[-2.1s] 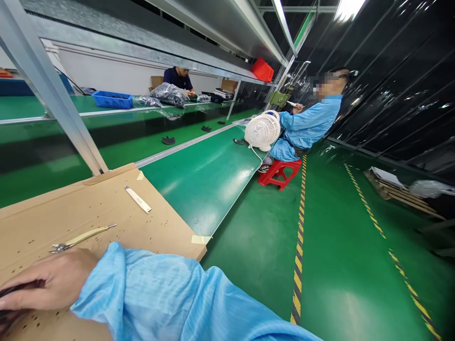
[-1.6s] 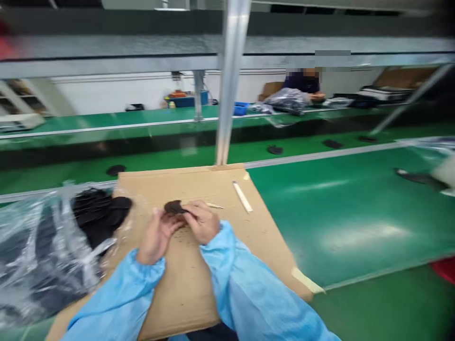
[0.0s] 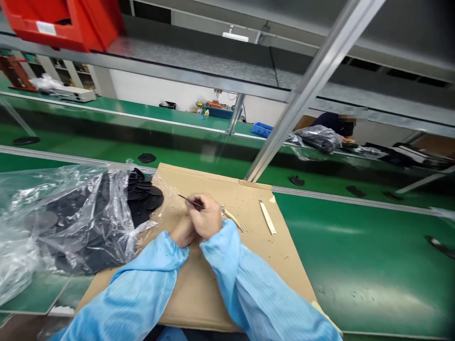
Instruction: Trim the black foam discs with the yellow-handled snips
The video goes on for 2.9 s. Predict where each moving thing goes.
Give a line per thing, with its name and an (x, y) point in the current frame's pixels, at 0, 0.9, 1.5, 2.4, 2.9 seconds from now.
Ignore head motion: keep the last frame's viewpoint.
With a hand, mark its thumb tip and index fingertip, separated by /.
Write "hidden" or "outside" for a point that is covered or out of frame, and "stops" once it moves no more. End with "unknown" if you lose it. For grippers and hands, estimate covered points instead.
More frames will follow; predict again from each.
layered black foam disc: (192, 202) (206, 220) stops
right hand: (190, 200)/(188, 197) (218, 219)/(222, 217) (219, 224)/(223, 238) (219, 225)/(214, 220) (219, 224)/(211, 221)

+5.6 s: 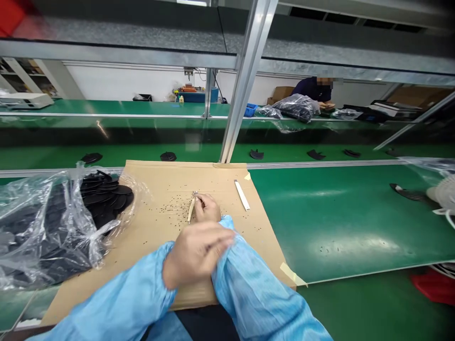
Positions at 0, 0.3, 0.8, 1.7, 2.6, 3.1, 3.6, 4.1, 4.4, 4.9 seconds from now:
black crescent foam piece: (257, 154) (257, 154) (250, 153) (174, 214) (157, 197) (162, 199) (162, 199) (156, 199) (156, 199) (163, 204)
left hand: (226, 240)/(236, 242) (193, 212)/(196, 215) (198, 215)/(201, 217) (188, 203)/(195, 203) (169, 195)/(171, 193) (172, 198)/(175, 197) (172, 199)/(175, 197) (171, 195)/(173, 197) (170, 197)/(172, 196) (174, 200)/(175, 197)
right hand: (197, 199)/(192, 198) (230, 173)/(229, 169) (243, 154)/(246, 158) (198, 200)/(196, 194) (203, 217)/(194, 196) (189, 211)/(188, 202) (190, 210)/(187, 202) (190, 212)/(186, 204) (192, 209)/(190, 200) (189, 213)/(185, 204)

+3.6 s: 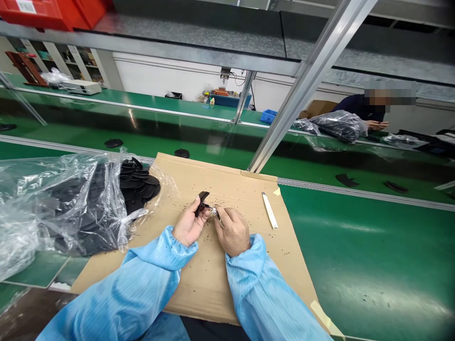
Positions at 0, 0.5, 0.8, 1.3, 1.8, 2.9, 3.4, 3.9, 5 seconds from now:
yellow-handled snips: (215, 214) (216, 215) (224, 215) (219, 217) (213, 220) (225, 213) stops
black crescent foam piece: (202, 201) (198, 199) (199, 200) (201, 206) (204, 211) (206, 200) hidden hidden (207, 204)
black oval foam disc: hidden hidden hidden hidden hidden hidden (136, 194) (198, 197) (217, 207)
right hand: (217, 216)/(215, 206) (216, 218)/(213, 208) (219, 215)/(218, 204) (215, 219)/(212, 208) (211, 222)/(207, 211) (222, 206)/(226, 196) (138, 203)/(144, 193) (211, 204)/(206, 200) (222, 208)/(222, 201)

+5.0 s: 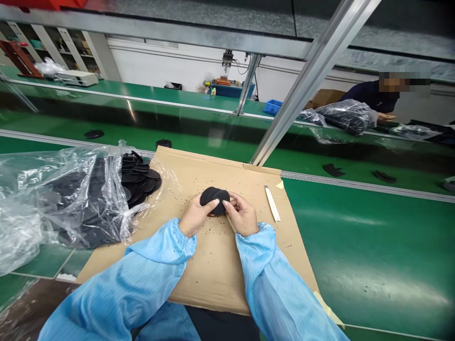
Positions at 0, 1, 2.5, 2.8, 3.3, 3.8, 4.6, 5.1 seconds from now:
black crescent foam piece: (209, 198) (209, 197) (215, 199) (208, 193) (203, 144) (190, 148) stops
black crescent foam piece: (333, 170) (333, 170) (333, 170) (333, 170) (333, 170) (333, 170) (333, 170) (326, 161)
black oval foam disc: (220, 201) (213, 198) (217, 200) (211, 195) (203, 144) (191, 148) stops
left hand: (220, 200)/(217, 191) (215, 196)/(214, 194) (216, 196)/(220, 206) (214, 196)/(211, 192) (209, 154)/(206, 135) (213, 200)/(212, 193) (217, 206)/(214, 202) (218, 206)/(216, 202)
right hand: (225, 201)/(224, 194) (218, 210)/(218, 203) (222, 206)/(216, 202) (231, 201)/(230, 192) (234, 200)/(227, 197) (236, 201)/(229, 197) (312, 180)/(320, 176) (318, 173)/(318, 172)

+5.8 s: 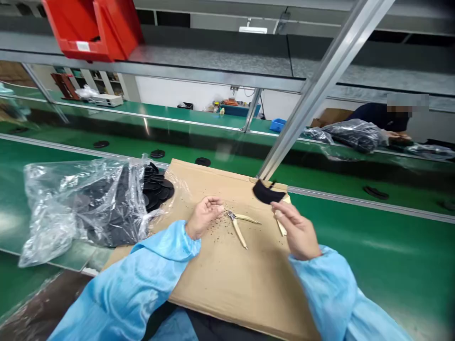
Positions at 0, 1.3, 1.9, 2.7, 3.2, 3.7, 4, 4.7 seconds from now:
yellow-handled snips: (237, 222) (236, 217) (233, 218) (231, 222) (231, 223) (236, 220) (218, 234) (217, 224)
black crescent foam piece: (267, 193) (216, 209) (215, 210) (212, 212) (214, 211) (221, 210) (219, 206) (215, 214)
left hand: (224, 208)/(220, 202) (218, 209)/(215, 201) (217, 211)/(215, 203) (215, 212)/(213, 205) (217, 212)/(215, 204) (225, 212)/(220, 198) (218, 201)/(213, 198) (218, 203)/(219, 206)
right hand: (276, 213)/(271, 206) (231, 219)/(235, 207) (230, 222)/(232, 210) (228, 225)/(228, 216) (229, 224)/(228, 217) (233, 222)/(232, 212) (217, 239)/(214, 224) (218, 228)/(218, 216)

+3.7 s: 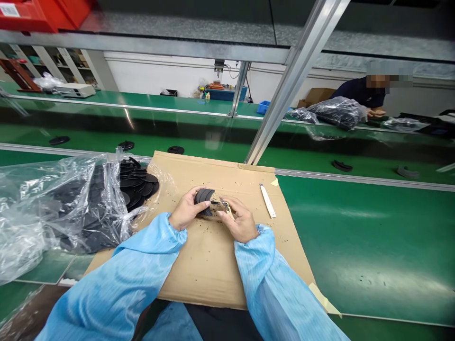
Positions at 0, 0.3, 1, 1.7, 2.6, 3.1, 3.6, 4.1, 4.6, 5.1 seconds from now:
yellow-handled snips: (225, 207) (208, 224) (208, 214) (208, 216) (243, 203) stops
black crescent foam piece: (204, 201) (203, 196) (197, 205) (198, 207) (203, 188) (195, 187) (187, 186) (196, 191) (196, 192) (199, 196)
black oval foam disc: hidden hidden hidden hidden hidden (145, 190) (193, 185) (219, 196) (217, 195) (210, 197)
left hand: (211, 202)/(206, 188) (204, 191)/(199, 188) (205, 194)/(205, 196) (205, 193)/(205, 197) (201, 188)/(200, 189) unknown
right hand: (220, 211)/(219, 200) (204, 230)/(200, 215) (206, 218)/(205, 207) (207, 219)/(207, 211) (194, 202)/(190, 196) (156, 202)/(143, 191) (195, 188)/(201, 182) (214, 197)/(218, 193) (218, 194)/(220, 192) (211, 197)/(211, 192)

